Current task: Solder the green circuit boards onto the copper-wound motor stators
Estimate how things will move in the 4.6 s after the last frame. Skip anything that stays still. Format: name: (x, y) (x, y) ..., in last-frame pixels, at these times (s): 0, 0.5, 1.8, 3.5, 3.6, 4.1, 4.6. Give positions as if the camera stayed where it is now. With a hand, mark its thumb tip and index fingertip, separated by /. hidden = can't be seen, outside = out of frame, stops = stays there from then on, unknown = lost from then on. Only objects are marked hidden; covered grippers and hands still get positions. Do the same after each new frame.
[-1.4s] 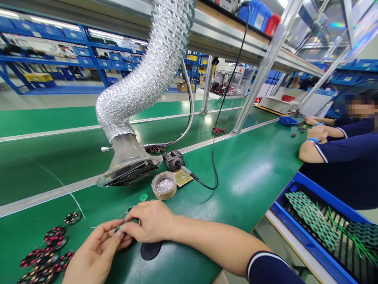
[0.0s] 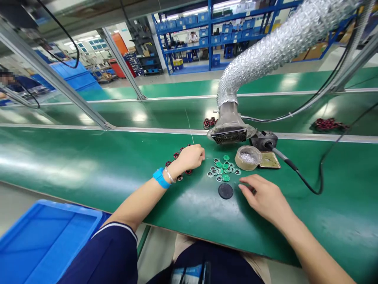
solder wire: (192, 136) (193, 141) (199, 143) (204, 134) (203, 135) (203, 135) hidden
left hand: (202, 158)/(202, 159) (211, 165)/(212, 171) (214, 184)/(215, 190) (211, 184)/(216, 179) (212, 184)/(216, 180) (223, 185)/(225, 179) (222, 174)/(225, 164)
right hand: (242, 184)/(239, 182) (225, 177)/(229, 177) (228, 187)/(225, 188) (230, 185)/(231, 181) (231, 185)/(232, 182) (238, 183)/(236, 178) (229, 180)/(229, 172)

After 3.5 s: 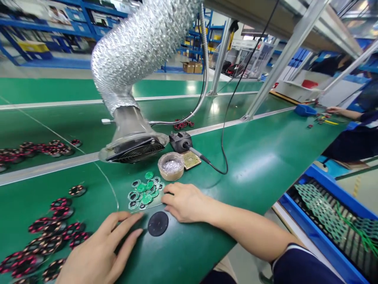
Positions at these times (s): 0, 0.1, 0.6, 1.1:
left hand: (135, 231)/(142, 217) (135, 232)/(142, 217) (151, 223)/(153, 210) (146, 208)/(148, 189)
right hand: (164, 210)/(164, 204) (164, 211)/(165, 205) (172, 201)/(169, 196) (161, 204)/(158, 194)

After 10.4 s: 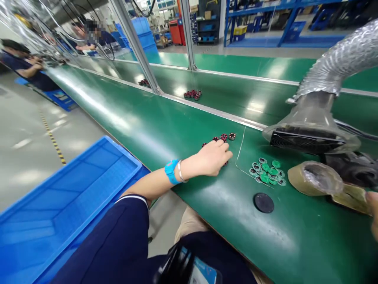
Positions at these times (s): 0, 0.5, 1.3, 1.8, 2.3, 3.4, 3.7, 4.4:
soldering iron: hidden hidden (328, 221) (299, 205) (288, 202) (292, 210) (301, 210) (303, 217)
copper-wound motor stator: hidden (226, 164) (268, 200) (271, 197) (268, 197) (276, 201) (278, 201) (282, 202)
left hand: (218, 164)/(225, 159) (223, 168)/(231, 161) (274, 207)/(264, 195) (262, 204)/(264, 192) (261, 202)/(264, 193) (264, 186)/(267, 191) (258, 171)/(261, 170) (260, 169)/(258, 163)

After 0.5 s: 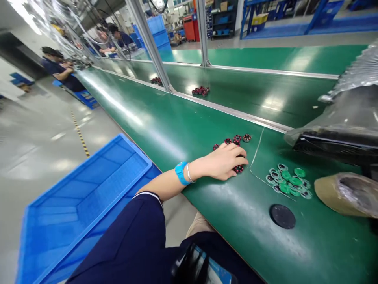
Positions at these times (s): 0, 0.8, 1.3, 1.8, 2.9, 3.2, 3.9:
soldering iron: hidden (374, 254) (330, 227) (315, 220) (320, 231) (332, 233) (335, 243)
copper-wound motor stator: (239, 168) (287, 213) (292, 212) (287, 211) (299, 218) (302, 218) (307, 221)
left hand: (234, 173)/(245, 166) (295, 222)/(282, 207) (280, 218)/(282, 204) (278, 215)/(283, 205) (284, 198)/(288, 204) (276, 179)/(280, 179) (278, 177)/(276, 169)

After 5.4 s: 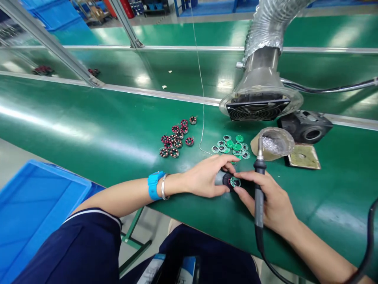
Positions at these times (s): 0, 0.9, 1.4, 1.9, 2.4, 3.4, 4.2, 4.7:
soldering iron: (260, 188) (264, 187) (259, 191) (255, 192) (258, 187) hidden (269, 214) (269, 214)
left hand: (227, 188)/(243, 163) (230, 178)/(231, 180) (230, 179)/(230, 180) (226, 177)/(229, 179) stops
right hand: (238, 189)/(240, 175) (242, 187)/(243, 177) (239, 191)/(234, 186) (241, 192)/(234, 186) (237, 187)/(236, 176) unknown

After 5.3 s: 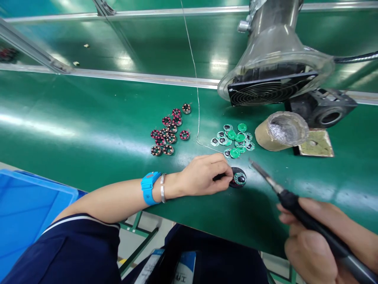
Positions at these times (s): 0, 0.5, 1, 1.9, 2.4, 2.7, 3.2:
soldering iron: (301, 213) (264, 188) (264, 191) (282, 203) (295, 212) (291, 211) (291, 210)
left hand: (228, 176)/(230, 178) (234, 182)/(235, 183) (237, 180)/(233, 182) (227, 179)/(228, 181) stops
right hand: (293, 218)/(290, 198) (246, 180)/(242, 174) (248, 182)/(242, 180) unknown

